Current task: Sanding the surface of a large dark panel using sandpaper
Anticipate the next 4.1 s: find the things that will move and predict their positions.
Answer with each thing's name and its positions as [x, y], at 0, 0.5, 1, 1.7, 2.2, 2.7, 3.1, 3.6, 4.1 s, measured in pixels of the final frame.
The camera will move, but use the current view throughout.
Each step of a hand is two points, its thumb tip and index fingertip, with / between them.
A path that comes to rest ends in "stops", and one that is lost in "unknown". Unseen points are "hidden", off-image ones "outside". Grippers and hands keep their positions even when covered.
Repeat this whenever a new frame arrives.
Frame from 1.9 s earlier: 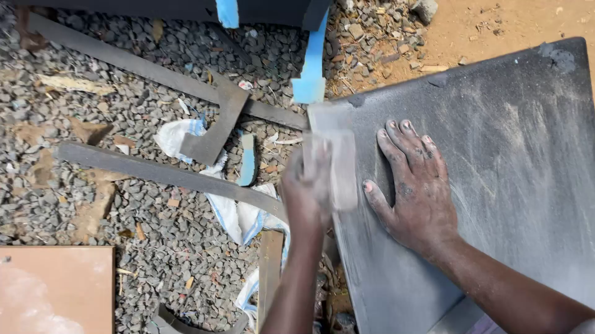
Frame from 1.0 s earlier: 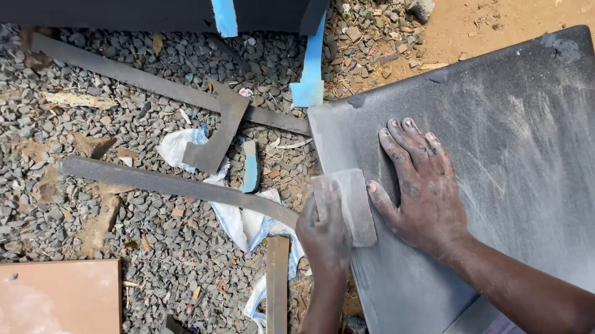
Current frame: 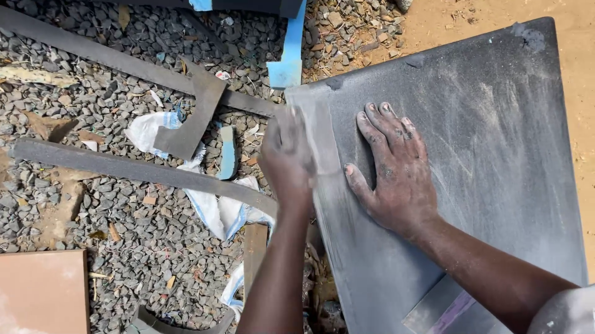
grey sandpaper pad: [316, 141] [317, 154] hidden hidden [312, 186] [329, 192] [322, 178] [316, 153] [308, 118]
left hand: [297, 123]/[300, 133] [308, 132]/[304, 153] unknown

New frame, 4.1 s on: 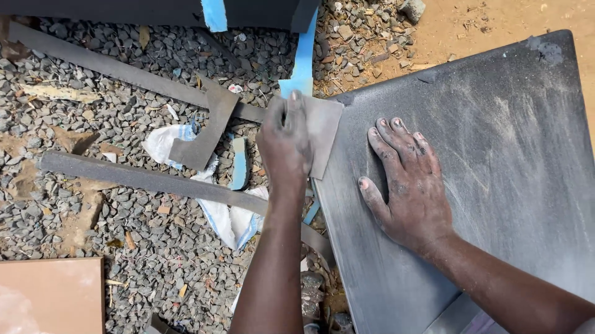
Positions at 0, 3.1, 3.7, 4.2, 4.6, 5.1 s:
grey sandpaper pad: [319, 135] [296, 172] [183, 159] [328, 207] [408, 169] [408, 169]
sandpaper sheet with pink stripe: [476, 321] [476, 321] [476, 321] [476, 321] [441, 253] [519, 100]
left hand: [297, 104]/[303, 121] [288, 117]/[296, 142] [177, 120]/[185, 148] [348, 187]/[326, 161] [471, 261]/[507, 203] outside
right hand: [364, 179]/[372, 133] [359, 128]/[418, 83] [339, 294]/[385, 264] [384, 294]/[441, 309] [484, 299]/[507, 298] outside

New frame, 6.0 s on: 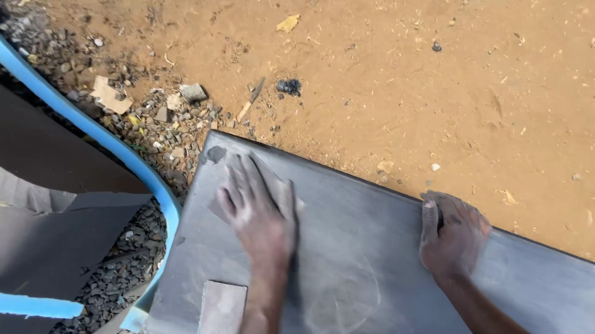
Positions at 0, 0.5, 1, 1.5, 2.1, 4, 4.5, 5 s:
grey sandpaper pad: [223, 309] [223, 309] [223, 309] [223, 309] [223, 309] [223, 309] [223, 309] [198, 310]
sandpaper sheet with pink stripe: [253, 193] [355, 256] [386, 313] [305, 297] [326, 241] [341, 235] stops
long blue foam strip: [107, 139] [107, 139] [107, 139] [107, 139] [107, 139] [169, 297] [160, 317] [160, 317]
left hand: [304, 191]/[265, 159] [372, 266]/[352, 231] [404, 333]/[399, 299] [343, 326]/[326, 298] [343, 256]/[316, 224] outside unknown
right hand: [436, 203]/[425, 198] [438, 204]/[429, 206] [434, 205]/[429, 212] [436, 204]/[432, 209] [428, 205]/[430, 190] outside outside [221, 309]/[224, 271]

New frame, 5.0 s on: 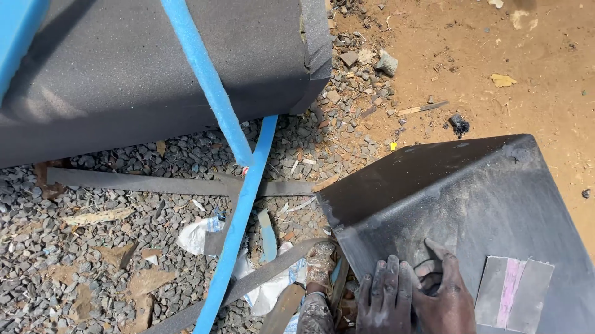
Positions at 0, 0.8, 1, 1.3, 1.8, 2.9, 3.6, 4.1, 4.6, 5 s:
grey sandpaper pad: [372, 257] [327, 228] [367, 205] [328, 220] [365, 197] [330, 220] [332, 224] [334, 217] [364, 202] [373, 199]
right hand: [403, 273]/[422, 244] [419, 224]/[425, 191] [422, 224]/[427, 190] [422, 221]/[427, 189] [421, 220]/[426, 189] [423, 220]/[428, 190] [419, 222]/[427, 190] stops

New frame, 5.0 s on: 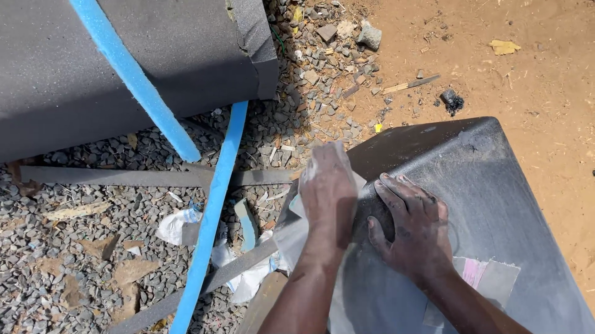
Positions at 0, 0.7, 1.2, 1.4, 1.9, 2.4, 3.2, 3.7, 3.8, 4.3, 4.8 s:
grey sandpaper pad: [327, 191] [265, 175] [223, 244] [209, 246] [298, 230] [299, 233] [319, 222] [304, 230] [286, 251] [319, 240] [320, 238]
left hand: [329, 157]/[321, 156] [245, 133]/[262, 152] [213, 199]/[234, 203] [205, 202]/[223, 204] [316, 237]/[298, 203] [322, 246]/[307, 207] [328, 237]/[317, 195] [321, 253]/[316, 213] [310, 264]/[305, 226] [328, 262]/[327, 230] [325, 257]/[331, 225]
right hand: [370, 218]/[379, 184] [371, 215]/[377, 181] [283, 244]/[262, 232] [293, 240]/[287, 199] [372, 180]/[371, 171] [368, 179]/[368, 167] [373, 178]/[378, 171] [373, 179]/[380, 174] [373, 178]/[382, 176] [374, 179]/[378, 174] [370, 182]/[374, 174]

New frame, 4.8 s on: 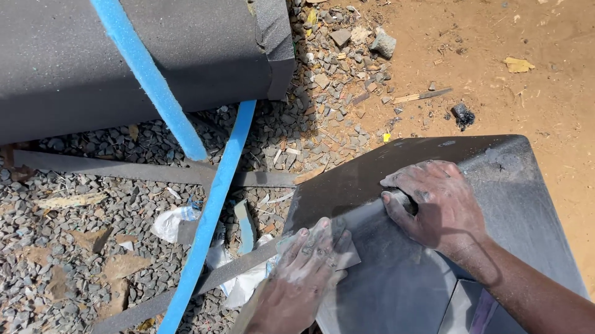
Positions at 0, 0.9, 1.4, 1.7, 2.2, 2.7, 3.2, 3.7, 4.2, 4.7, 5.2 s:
grey sandpaper pad: [330, 250] [311, 252] [358, 222] [312, 245] [370, 241] [320, 250] [306, 257] [317, 255] [363, 229] [353, 244] [314, 260]
left hand: [334, 272]/[343, 238] [332, 265]/[316, 225] [365, 236]/[344, 198] [341, 262]/[323, 222] [400, 288]/[378, 233] [347, 290]/[331, 230] [349, 291]/[314, 232] [368, 295]/[327, 236] [387, 273]/[369, 214] [357, 270]/[363, 234] [352, 296]/[322, 240]

